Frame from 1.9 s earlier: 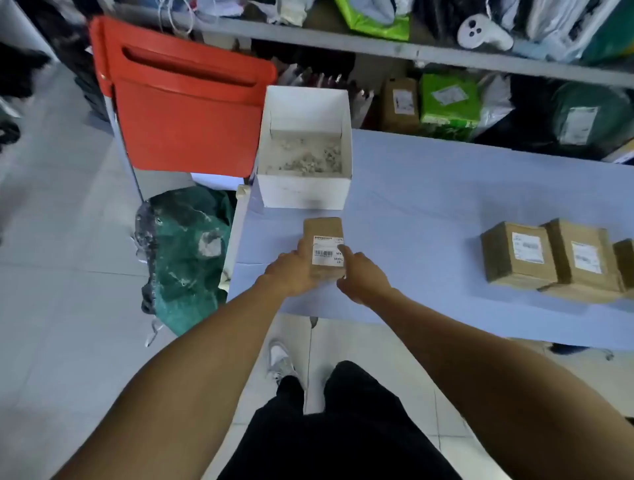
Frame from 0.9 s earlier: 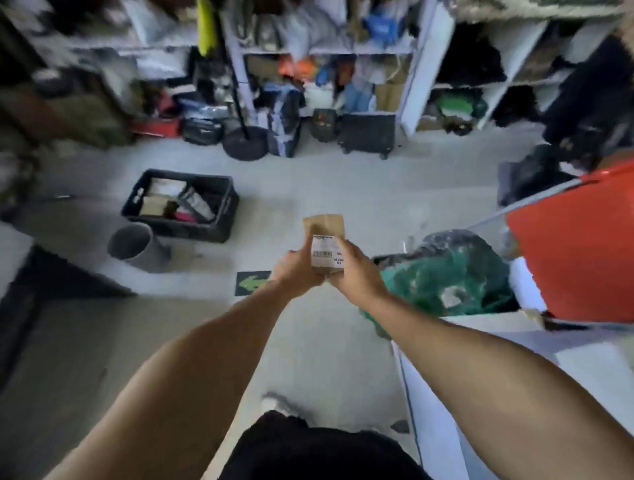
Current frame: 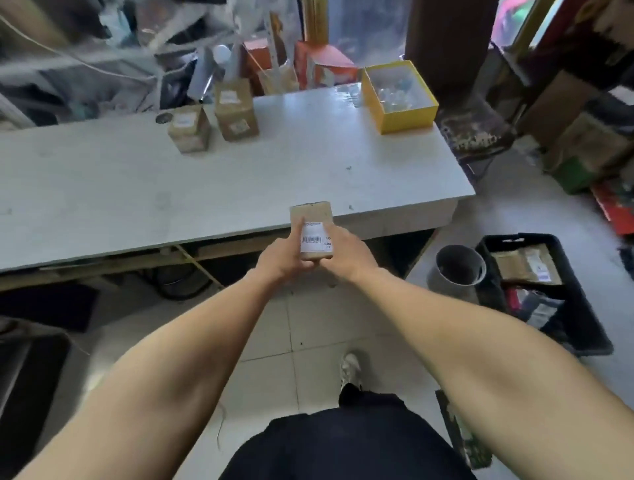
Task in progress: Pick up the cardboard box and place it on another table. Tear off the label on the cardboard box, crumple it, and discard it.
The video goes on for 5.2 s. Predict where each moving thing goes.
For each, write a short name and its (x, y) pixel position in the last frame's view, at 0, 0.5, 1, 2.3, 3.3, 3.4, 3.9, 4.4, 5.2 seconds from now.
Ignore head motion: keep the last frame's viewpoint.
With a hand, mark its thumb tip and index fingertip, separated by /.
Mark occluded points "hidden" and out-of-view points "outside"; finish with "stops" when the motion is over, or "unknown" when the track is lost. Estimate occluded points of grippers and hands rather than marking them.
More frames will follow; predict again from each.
small cardboard box with white label: (313, 231) (286, 180) (273, 157) (279, 166) stops
left hand: (316, 262)/(299, 214) (292, 206)/(273, 172) (278, 179)/(262, 150) (281, 179)/(274, 151) stops
right hand: (324, 258)/(324, 227) (293, 200)/(296, 171) (276, 175)/(284, 151) (296, 168)/(296, 164) stops

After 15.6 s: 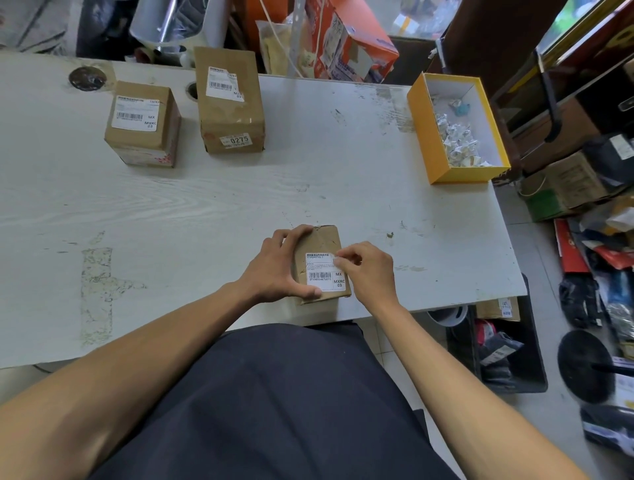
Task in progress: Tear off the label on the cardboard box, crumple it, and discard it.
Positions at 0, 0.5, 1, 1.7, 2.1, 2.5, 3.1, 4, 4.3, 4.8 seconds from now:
small cardboard box with white label: (320, 262) (320, 259) (303, 247) stops
left hand: (321, 292)/(311, 227) (320, 289)/(310, 223) (306, 290)/(290, 207) stops
right hand: (338, 259)/(336, 256) (339, 253)/(338, 256) (321, 241)/(317, 241) stops

